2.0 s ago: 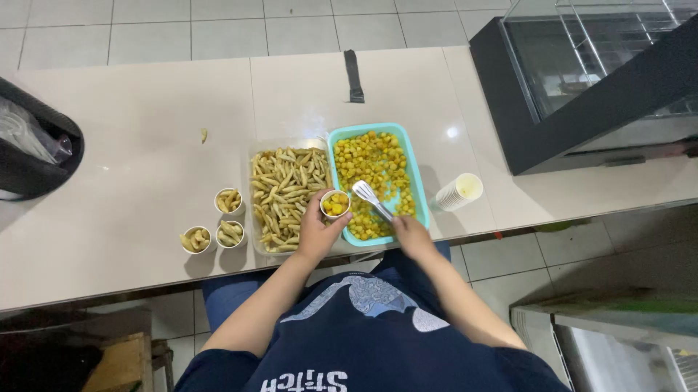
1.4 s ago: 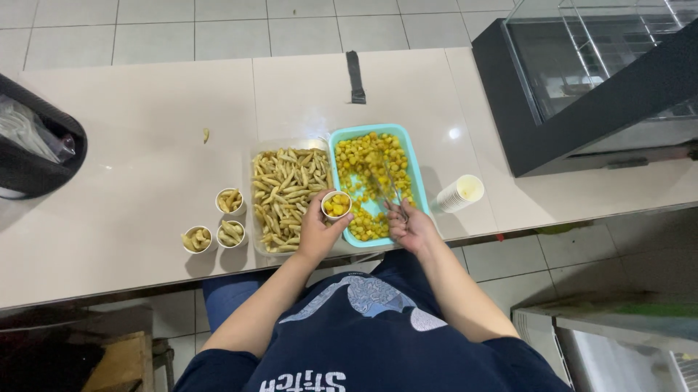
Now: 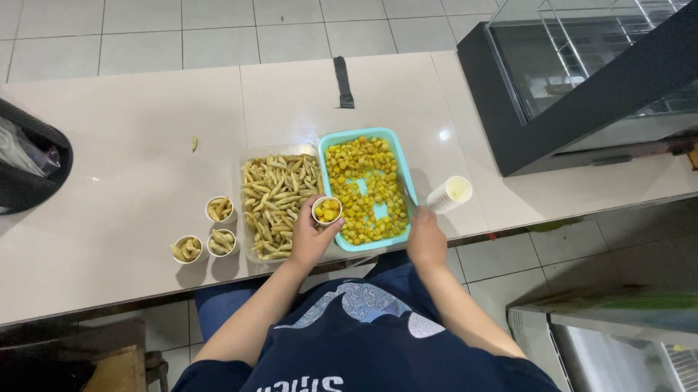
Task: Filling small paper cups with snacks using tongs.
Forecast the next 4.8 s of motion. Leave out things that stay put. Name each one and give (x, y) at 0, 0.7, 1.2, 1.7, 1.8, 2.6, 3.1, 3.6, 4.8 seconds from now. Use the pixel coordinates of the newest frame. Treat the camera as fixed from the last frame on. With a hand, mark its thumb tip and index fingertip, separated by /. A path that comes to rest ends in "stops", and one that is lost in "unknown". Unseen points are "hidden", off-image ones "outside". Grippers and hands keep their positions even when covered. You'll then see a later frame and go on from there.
metal tongs: (409, 198) (373, 212) (376, 209) (382, 202) (381, 200) (372, 199) (364, 209) (371, 205) (364, 211)
paper cup of yellow snacks: (326, 210) (325, 210) (324, 210) (324, 210) (324, 209) (338, 196) (339, 204) (338, 204) (326, 212)
left hand: (341, 221)/(324, 197) (340, 221)/(324, 196) (340, 221)/(324, 197) (339, 220)/(322, 195) (339, 219)/(323, 195) (356, 206)/(339, 181) (355, 215)/(338, 187) (353, 215)/(338, 186) (340, 223)/(326, 198)
right hand: (415, 219)/(421, 208) (389, 231)/(392, 214) (391, 231)/(394, 218) (401, 226)/(402, 214) (402, 225)/(403, 212) (398, 226)/(398, 207) (391, 228)/(388, 214) (397, 228)/(395, 214) (387, 226)/(388, 229)

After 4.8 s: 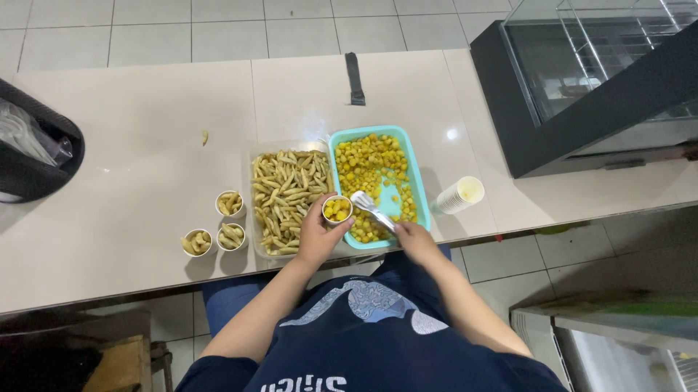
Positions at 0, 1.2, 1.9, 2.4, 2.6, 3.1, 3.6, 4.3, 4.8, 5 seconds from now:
metal tongs: (374, 210) (402, 201) (378, 179) (401, 207) (383, 192) (375, 181) (395, 196) (378, 199) (383, 201) (392, 198)
right hand: (397, 226)/(397, 229) (421, 219)/(421, 222) (393, 198)/(398, 187) (420, 220)/(423, 226) (403, 209)/(404, 213) (391, 194)/(395, 186) (412, 218)/(417, 204) (392, 222)/(397, 207) (398, 222)/(399, 208) (409, 220)/(411, 206)

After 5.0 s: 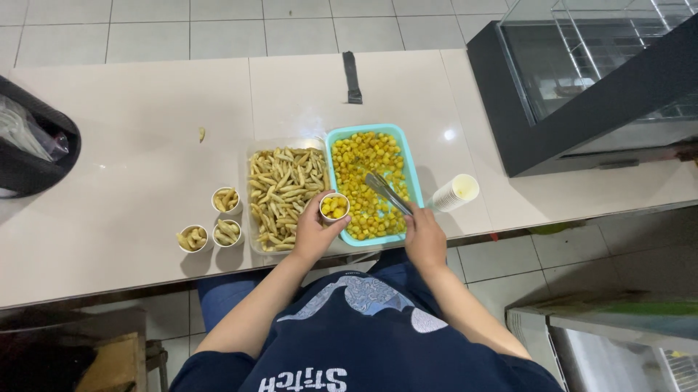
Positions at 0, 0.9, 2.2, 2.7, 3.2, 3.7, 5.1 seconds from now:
metal tongs: (389, 195) (392, 193) (404, 195) (388, 214) (382, 209) (386, 214) (386, 214)
paper cup of yellow snacks: (334, 207) (359, 189) (351, 192) (329, 212) (316, 218) (313, 219) (172, 235)
left hand: (348, 219)/(335, 193) (375, 201)/(361, 174) (363, 204)/(349, 177) (344, 225)/(332, 199) (334, 230)/(323, 205) (329, 235)/(315, 202) (213, 231)/(175, 216)
right hand: (406, 217)/(408, 203) (419, 217)/(417, 200) (423, 216)/(426, 202) (393, 238)/(405, 221) (382, 230)/(397, 206) (333, 228)/(329, 210) (264, 235)/(253, 213)

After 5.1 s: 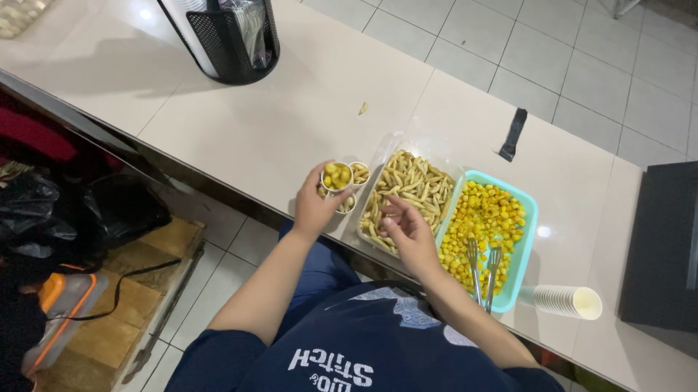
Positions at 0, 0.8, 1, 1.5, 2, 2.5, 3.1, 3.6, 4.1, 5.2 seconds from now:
paper cup of yellow snacks: (336, 177) (333, 164) (334, 163) (333, 161) (332, 160) (342, 166) stops
stack of white paper cups: (567, 302) (567, 302) (567, 302) (567, 302) (567, 302) (567, 302) (567, 302) (567, 302) (579, 298) (526, 302)
left hand: (350, 192)/(332, 162) (340, 175)/(326, 154) (336, 175)/(327, 154) (337, 176)/(323, 152) (336, 174)/(323, 148) (357, 175)/(338, 137) (460, 256)/(463, 223) (511, 296)/(521, 267) (517, 306)/(526, 282) (512, 293)/(528, 291)
right hand: (387, 222)/(388, 198) (383, 228)/(381, 209) (380, 230)/(377, 212) (384, 230)/(381, 215) (387, 230)/(382, 215) (392, 229)/(393, 209) (474, 277)/(490, 257) (523, 311)/(545, 299) (550, 289)/(603, 307) (511, 324)/(557, 286)

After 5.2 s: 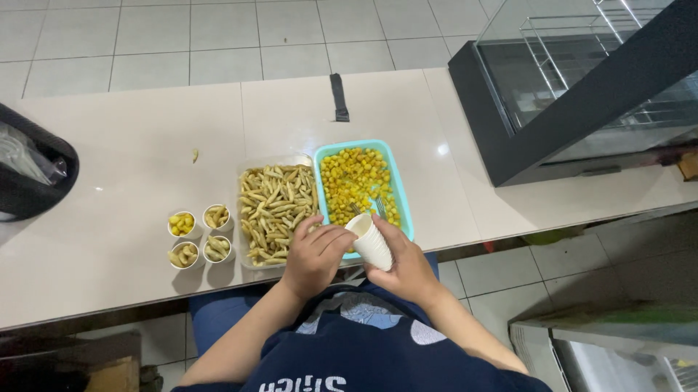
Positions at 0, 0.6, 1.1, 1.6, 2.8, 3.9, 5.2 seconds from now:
metal tongs: (371, 208) (371, 208) (371, 208) (371, 208) (371, 208) (382, 216) (377, 212)
stack of white paper cups: (370, 242) (367, 253) (387, 237) (456, 217) (440, 212) stops
empty white paper cup: hidden (351, 235) (328, 215) (402, 228) (389, 233) (308, 223) (304, 221)
left hand: (346, 245)/(352, 237) (352, 257)/(352, 221) (341, 233)/(323, 197) (408, 248)/(404, 215) (394, 253)/(390, 221) (322, 237)/(305, 210) (320, 233)/(299, 207)
right hand: (369, 267)/(374, 216) (360, 272)/(372, 226) (373, 253)/(392, 216) (435, 227)/(467, 203) (437, 220)/(488, 200) (393, 232)/(397, 225) (385, 231)/(392, 215)

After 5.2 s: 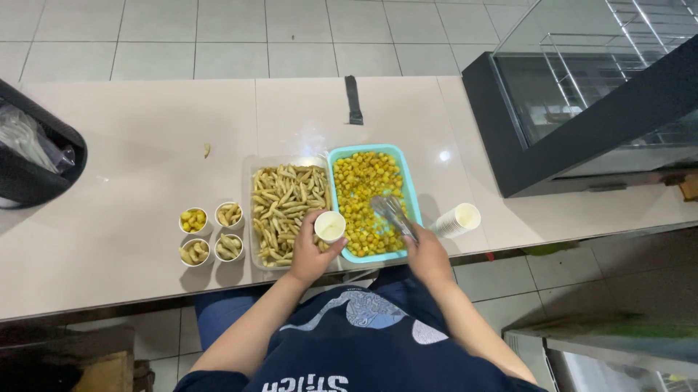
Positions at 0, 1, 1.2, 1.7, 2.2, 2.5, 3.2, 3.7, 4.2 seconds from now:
metal tongs: (395, 218) (376, 191) (376, 207) (395, 224) (364, 189) (370, 197) (394, 230) (368, 216) (394, 214)
right hand: (407, 239)/(413, 223) (386, 206)/(391, 195) (389, 222)/(389, 206) (413, 236)/(414, 236) (377, 204)/(372, 209) (384, 211)/(386, 201) (417, 237)/(419, 235) (385, 225)/(378, 234) (412, 221)/(397, 225)

